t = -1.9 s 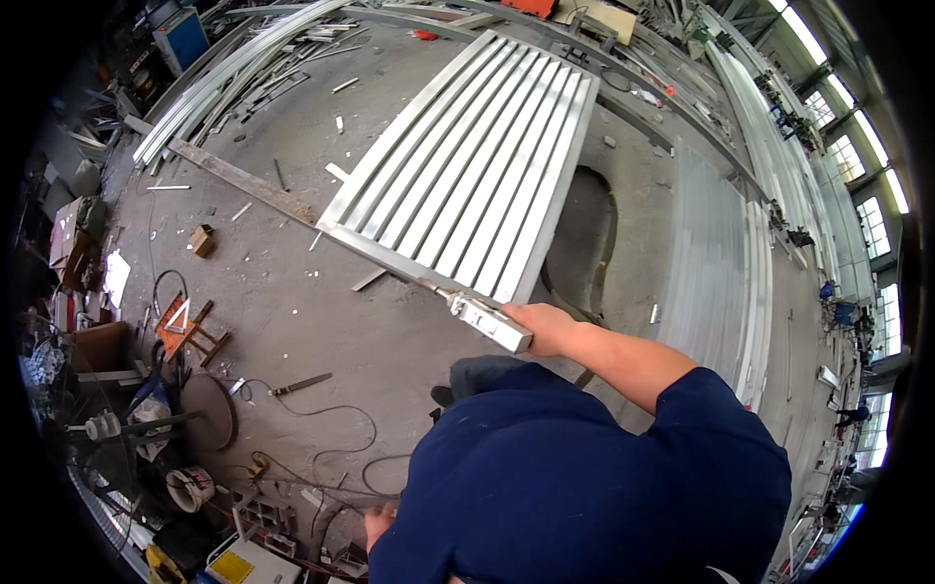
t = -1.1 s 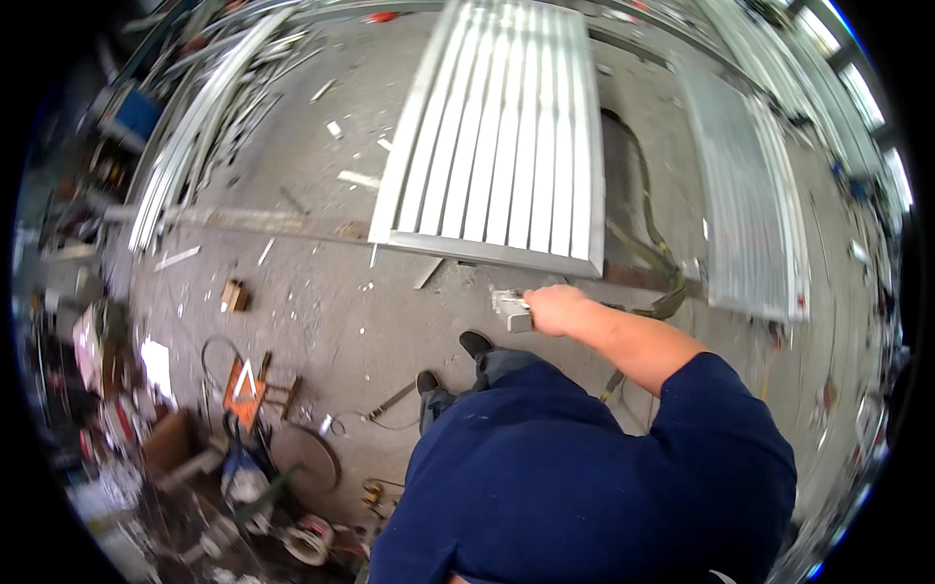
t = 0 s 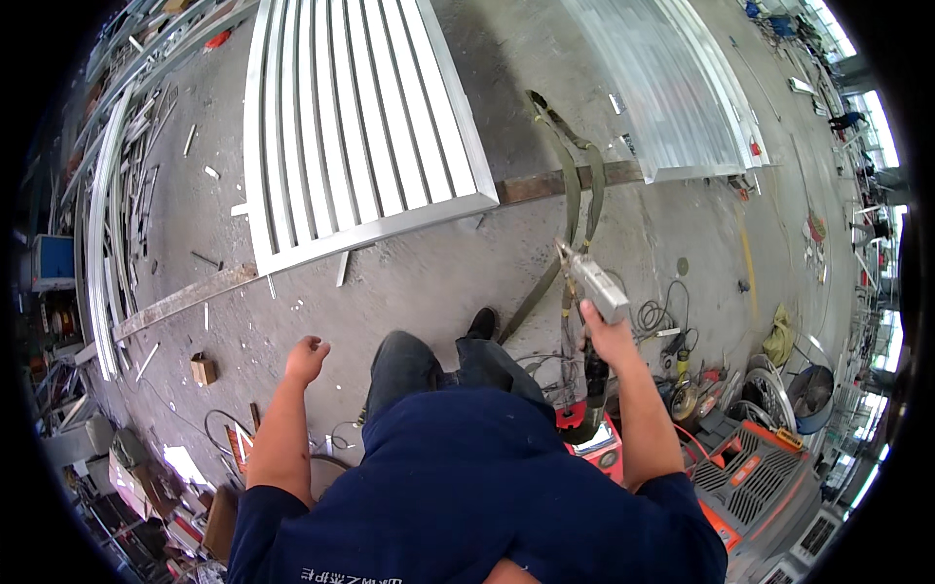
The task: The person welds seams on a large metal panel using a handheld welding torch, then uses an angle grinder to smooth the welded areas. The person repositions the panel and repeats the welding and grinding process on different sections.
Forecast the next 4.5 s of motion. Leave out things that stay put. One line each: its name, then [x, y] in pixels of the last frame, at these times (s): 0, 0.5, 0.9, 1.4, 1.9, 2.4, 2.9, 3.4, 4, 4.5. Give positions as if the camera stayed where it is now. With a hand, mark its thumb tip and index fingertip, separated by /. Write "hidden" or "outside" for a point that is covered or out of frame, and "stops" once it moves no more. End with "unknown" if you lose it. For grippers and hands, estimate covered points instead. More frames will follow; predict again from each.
silver handheld welding torch: [598, 288] [585, 212] [553, 198] [542, 196] [539, 195] [541, 196] [543, 196] [547, 199] [554, 203] [560, 205]
left hand: [327, 345]/[317, 340] [388, 228]/[365, 225] [396, 197]/[364, 195] [395, 195]/[364, 192] [396, 194]/[364, 192] [393, 195]/[365, 190] [400, 181]/[375, 171] [397, 187]/[373, 174] [399, 185]/[376, 180] [399, 184]/[377, 181]
right hand: [582, 306]/[586, 307] [576, 226]/[587, 235] [548, 214]/[551, 210] [537, 210]/[542, 211] [536, 210]/[542, 211] [538, 210]/[543, 212] [541, 215]/[543, 211] [546, 213]/[549, 213] [554, 217]/[557, 217] [558, 220]/[561, 220]

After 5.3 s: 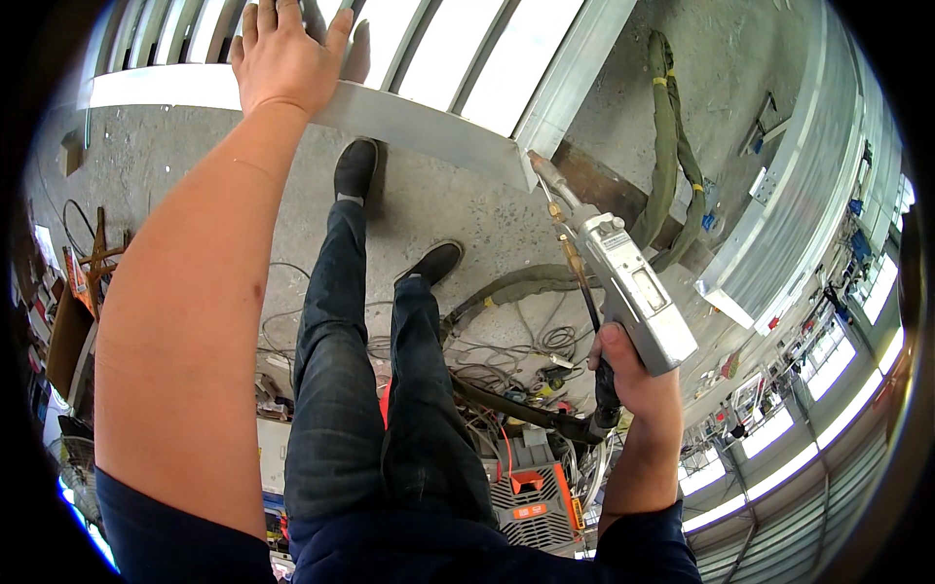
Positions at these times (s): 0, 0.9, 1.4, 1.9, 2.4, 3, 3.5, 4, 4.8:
silver handheld welding torch: [633, 291] [625, 273] [623, 282] [628, 289] [623, 275] [622, 279] [623, 288] [622, 299] [636, 323]
right hand: [603, 329]/[608, 307] [595, 309]/[600, 290] [599, 313]/[600, 304] [597, 329]/[606, 307] [594, 313]/[599, 293] [596, 311]/[598, 299] [595, 321]/[597, 306] [596, 328]/[597, 317] [608, 357]/[612, 341]

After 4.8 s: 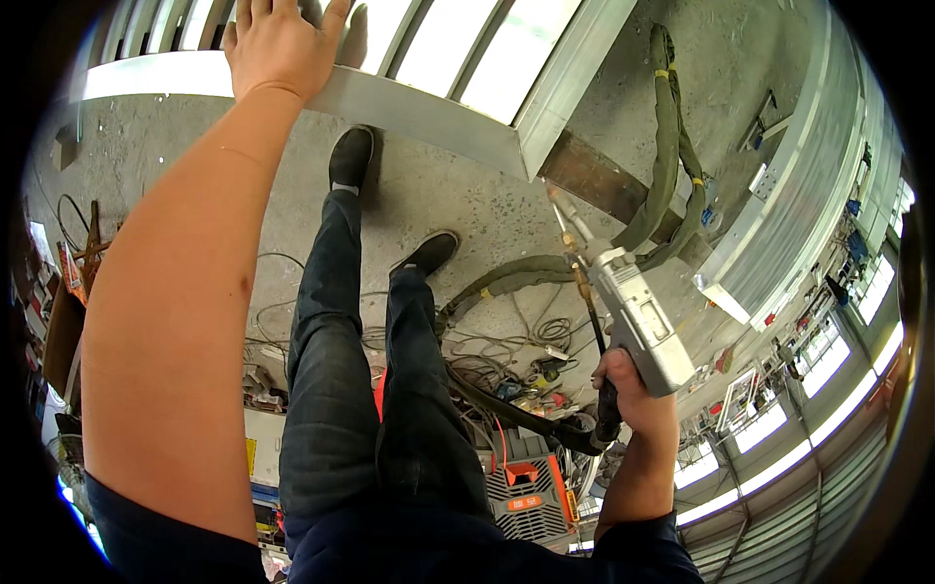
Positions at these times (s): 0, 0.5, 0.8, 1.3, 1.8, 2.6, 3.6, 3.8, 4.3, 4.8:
silver handheld welding torch: [637, 317] [634, 272] [630, 267] [629, 267] [629, 278] [626, 296] [572, 389] [501, 419] [276, 471] [138, 410]
right hand: [608, 351]/[612, 335] [605, 306]/[607, 293] [598, 303]/[602, 286] [600, 299]/[603, 284] [602, 310]/[603, 301] [600, 323]/[601, 314] [533, 415]/[535, 394] [452, 435]/[467, 414] [233, 449]/[269, 455] [117, 408]/[132, 401]

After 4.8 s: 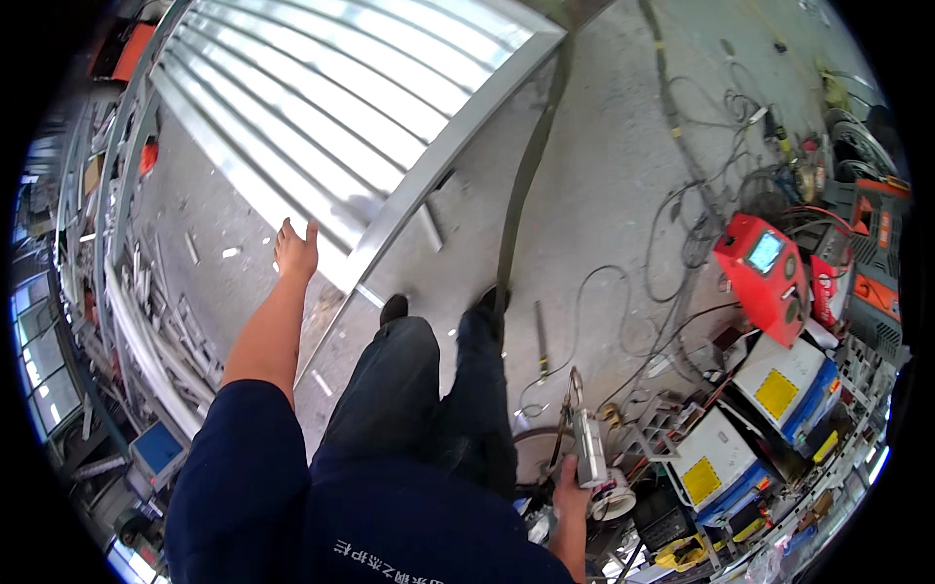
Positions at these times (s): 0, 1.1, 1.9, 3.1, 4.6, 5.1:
silver handheld welding torch: [589, 444] [387, 309] [380, 301] [394, 301] [382, 290] [381, 291]
left hand: [314, 222]/[284, 219] [311, 309]/[311, 313] stops
right hand: [566, 458]/[578, 451] [377, 336]/[395, 322] [370, 325]/[386, 307] [386, 326]/[401, 316] [372, 316]/[394, 303] [370, 318]/[393, 305]

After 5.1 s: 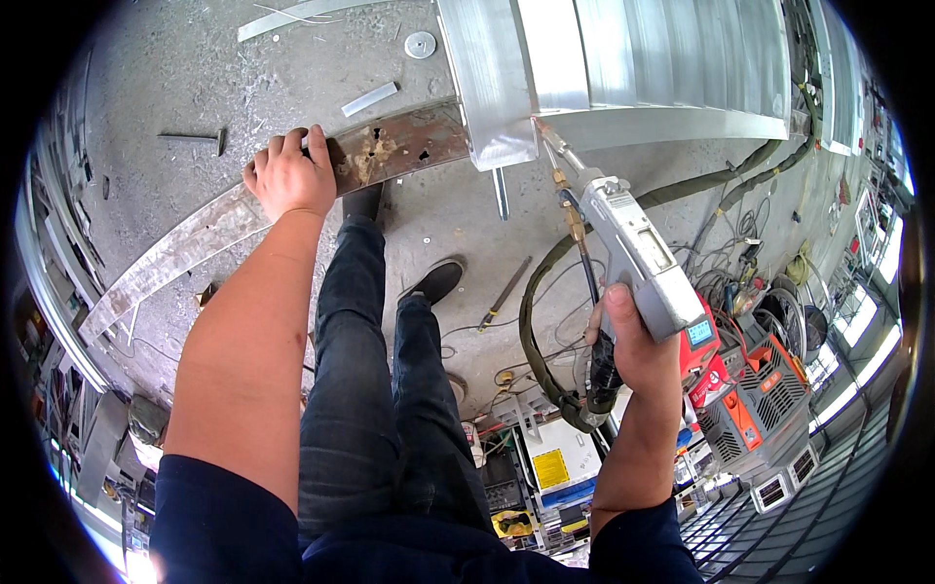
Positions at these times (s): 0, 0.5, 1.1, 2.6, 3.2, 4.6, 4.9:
silver handheld welding torch: [638, 254] [637, 254] [639, 264] [632, 268] [626, 258] [628, 285] [630, 310]
right hand: [607, 288]/[607, 268] [605, 286]/[607, 269] [614, 292]/[609, 284] [601, 302]/[599, 282] [590, 291]/[596, 268] [595, 320]/[604, 281] [600, 350]/[607, 323]

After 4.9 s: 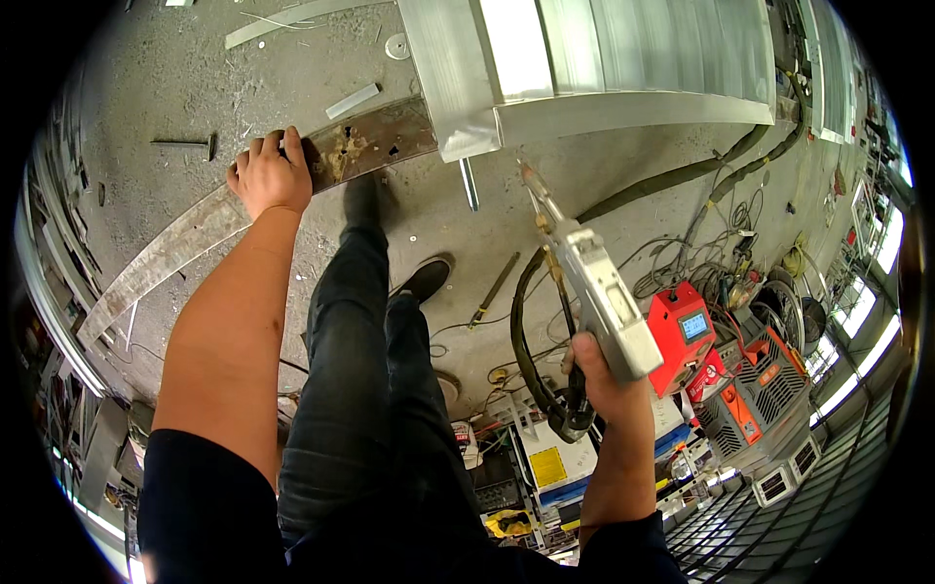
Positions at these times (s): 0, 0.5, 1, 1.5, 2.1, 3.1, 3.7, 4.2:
silver handheld welding torch: [605, 298] [615, 381] [670, 362] [763, 340] [839, 296] [844, 187] [837, 176] [836, 173]
green sleeved welding cable: [672, 178] [672, 178] [672, 178] [672, 178] [799, 101] [770, 97] stops
left hand: [292, 132]/[279, 133] [288, 139]/[278, 135] [380, 158]/[339, 146] [641, 197]/[600, 178] [780, 85]/[757, 63] [783, 92]/[765, 81] [783, 102]/[771, 89] [783, 104]/[772, 90]
right hand: [574, 340]/[582, 312] [587, 409]/[598, 389] [662, 375]/[661, 366] [761, 349]/[750, 352] [841, 300]/[833, 300] [846, 187]/[839, 185] [839, 174]/[832, 174] [839, 172]/[832, 172]

